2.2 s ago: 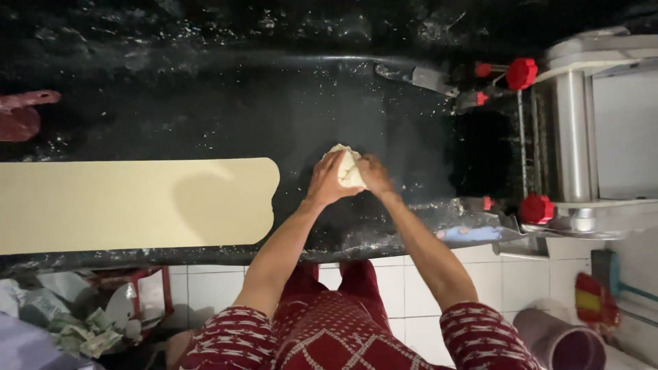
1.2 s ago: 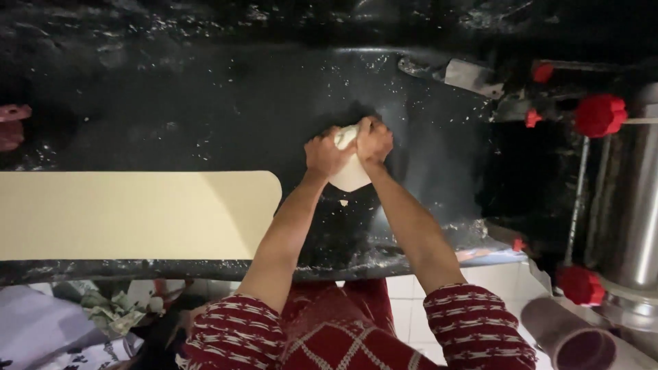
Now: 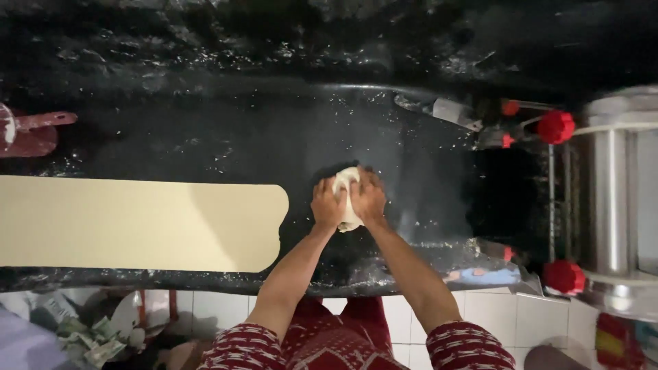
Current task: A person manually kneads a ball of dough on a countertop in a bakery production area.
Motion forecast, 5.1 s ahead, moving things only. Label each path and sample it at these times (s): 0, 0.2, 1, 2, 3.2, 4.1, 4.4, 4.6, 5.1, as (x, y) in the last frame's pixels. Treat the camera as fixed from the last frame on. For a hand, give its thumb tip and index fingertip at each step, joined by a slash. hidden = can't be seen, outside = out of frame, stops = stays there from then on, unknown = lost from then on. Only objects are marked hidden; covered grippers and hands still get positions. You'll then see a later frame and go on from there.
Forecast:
pale lump of kneaded dough: (349, 198) (349, 200) (342, 209) (362, 188) (350, 208) (359, 193) (360, 197) (361, 208) (358, 217)
left hand: (343, 188)/(335, 177) (340, 185)/(334, 185) (324, 175)/(321, 185) (348, 162)/(345, 167) (351, 189)/(337, 182) (343, 183)/(338, 179) (342, 182)/(338, 181) (341, 197)/(334, 198) (355, 229)/(335, 195)
right hand: (353, 179)/(358, 168) (356, 176)/(360, 166) (333, 213)/(360, 190) (365, 173)/(370, 178) (352, 207)/(365, 192) (372, 167)/(376, 170) (374, 178)/(384, 177) (365, 194)/(387, 183) (369, 219)/(383, 193)

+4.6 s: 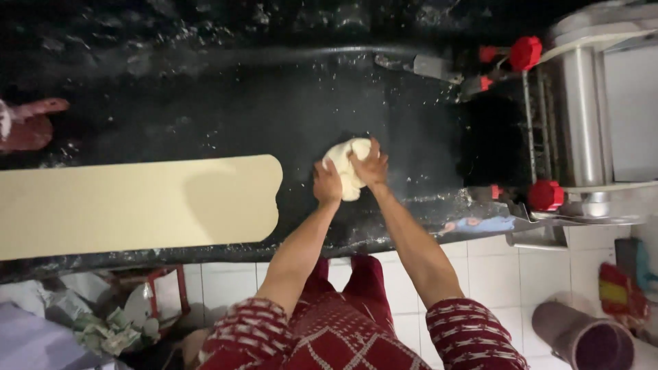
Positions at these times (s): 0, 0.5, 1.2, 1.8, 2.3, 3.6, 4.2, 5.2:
pale lump of kneaded dough: (349, 168) (346, 177) (341, 153) (342, 145) (352, 174) (349, 177) (346, 176) (364, 180)
left hand: (328, 160)/(322, 164) (344, 188)/(322, 159) (323, 119)/(315, 132) (322, 116)/(308, 123) (371, 166)/(353, 139) (354, 157)/(341, 129) (356, 161)/(329, 134) (359, 157)/(342, 149)
right hand: (350, 150)/(371, 139) (357, 177)/(368, 151) (353, 153)/(366, 142) (359, 136)/(369, 140) (361, 180)/(369, 174) (368, 194)/(370, 192) (350, 179)/(360, 162) (380, 178)/(383, 178)

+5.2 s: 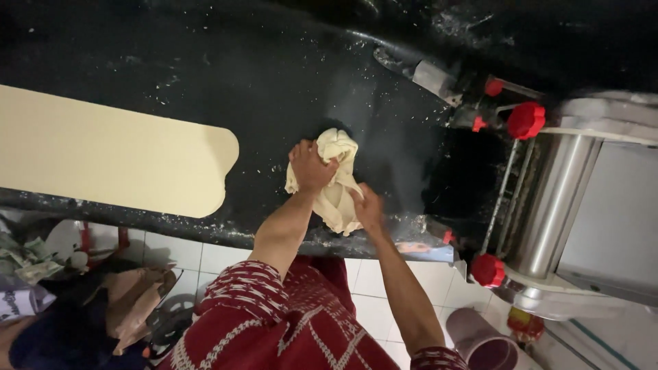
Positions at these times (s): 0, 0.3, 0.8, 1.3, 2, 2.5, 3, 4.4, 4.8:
pale lump of kneaded dough: (331, 182) (333, 176) (328, 176) (329, 172) (323, 170) (326, 169) (326, 165) (331, 156) (329, 157)
left hand: (333, 156)/(318, 142) (334, 156)/(318, 141) (321, 176)/(319, 139) (312, 161)/(308, 156) (303, 140)/(293, 136) (300, 164)/(287, 154) (281, 149)/(277, 148) (337, 110)/(330, 95) (339, 105)/(325, 112)
right hand: (348, 185)/(352, 185) (357, 184)/(358, 183) (337, 172)/(356, 151) (352, 147)/(356, 139) (366, 141)/(366, 144) (336, 149)/(354, 138) (358, 138)/(364, 137) (345, 94)/(360, 93) (346, 96)/(356, 100)

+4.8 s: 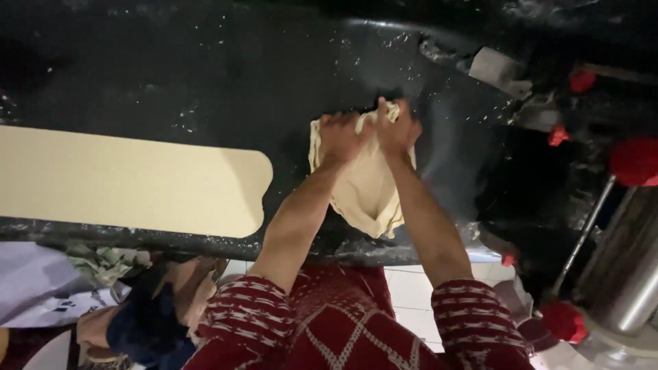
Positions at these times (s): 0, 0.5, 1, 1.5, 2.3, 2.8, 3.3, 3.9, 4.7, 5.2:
pale lump of kneaded dough: (365, 172) (364, 172) (365, 164) (367, 159) (358, 160) (353, 158) (360, 160) (364, 157) (357, 158) (358, 156)
left hand: (374, 117)/(358, 123) (365, 115)/(355, 120) (356, 84)/(358, 82) (382, 81)/(375, 71) (332, 88)/(322, 86) (314, 95)/(319, 90) (338, 109)/(341, 97) (347, 101)/(346, 97) (374, 179)/(375, 168) (367, 175)/(367, 158)
right hand: (382, 100)/(394, 101) (365, 85)/(370, 87) (381, 78)/(379, 88) (397, 96)/(395, 96) (394, 102)/(394, 91) (343, 94)/(341, 95) (370, 94)/(363, 88) (392, 131)/(402, 119) (390, 126)/(400, 118) (392, 143)/(400, 131)

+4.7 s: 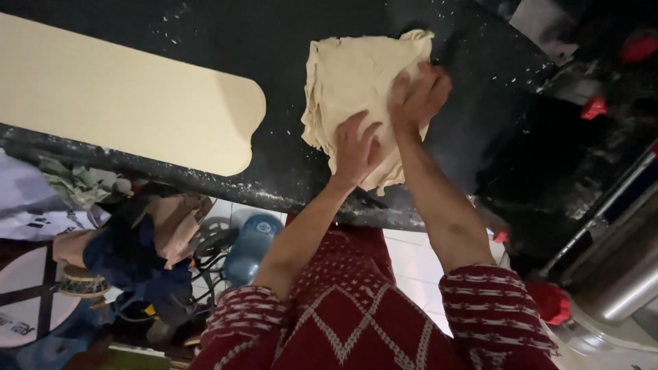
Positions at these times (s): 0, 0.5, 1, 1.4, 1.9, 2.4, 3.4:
left hand: (378, 133)/(382, 120) (372, 126)/(375, 107) (340, 119)/(343, 103) (313, 84)/(308, 64) (333, 78)/(317, 52) (345, 79)/(338, 49) (347, 131)/(330, 108)
right hand: (408, 71)/(422, 63) (406, 94)/(417, 80) (390, 108)/(402, 93) (390, 111)/(400, 100) (396, 110)/(400, 101) (384, 122)/(402, 110) (376, 145)/(384, 125)

